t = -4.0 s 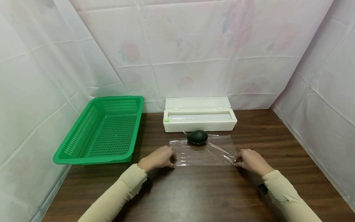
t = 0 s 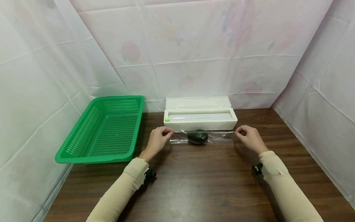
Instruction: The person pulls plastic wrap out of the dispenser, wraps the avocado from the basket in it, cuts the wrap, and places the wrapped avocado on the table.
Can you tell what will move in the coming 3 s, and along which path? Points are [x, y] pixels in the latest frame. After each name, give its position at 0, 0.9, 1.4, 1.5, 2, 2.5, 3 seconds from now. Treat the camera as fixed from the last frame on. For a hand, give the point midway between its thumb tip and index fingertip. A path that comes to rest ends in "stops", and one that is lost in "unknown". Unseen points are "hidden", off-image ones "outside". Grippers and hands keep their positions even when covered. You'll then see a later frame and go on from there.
right hand: [233, 134] [231, 130] [230, 129] [230, 129] [230, 128] [229, 127] [227, 128]

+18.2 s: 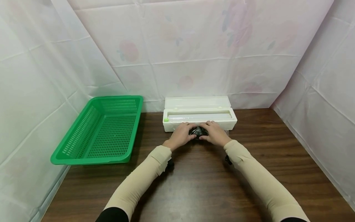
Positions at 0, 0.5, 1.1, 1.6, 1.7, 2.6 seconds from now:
left hand: [192, 131] [192, 132] [189, 130] [181, 125] [180, 124] [165, 119]

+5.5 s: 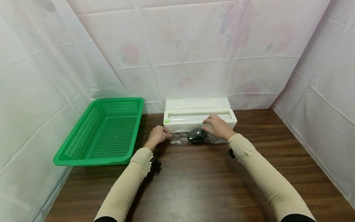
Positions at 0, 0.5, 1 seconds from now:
left hand: [165, 136] [162, 123] [164, 121]

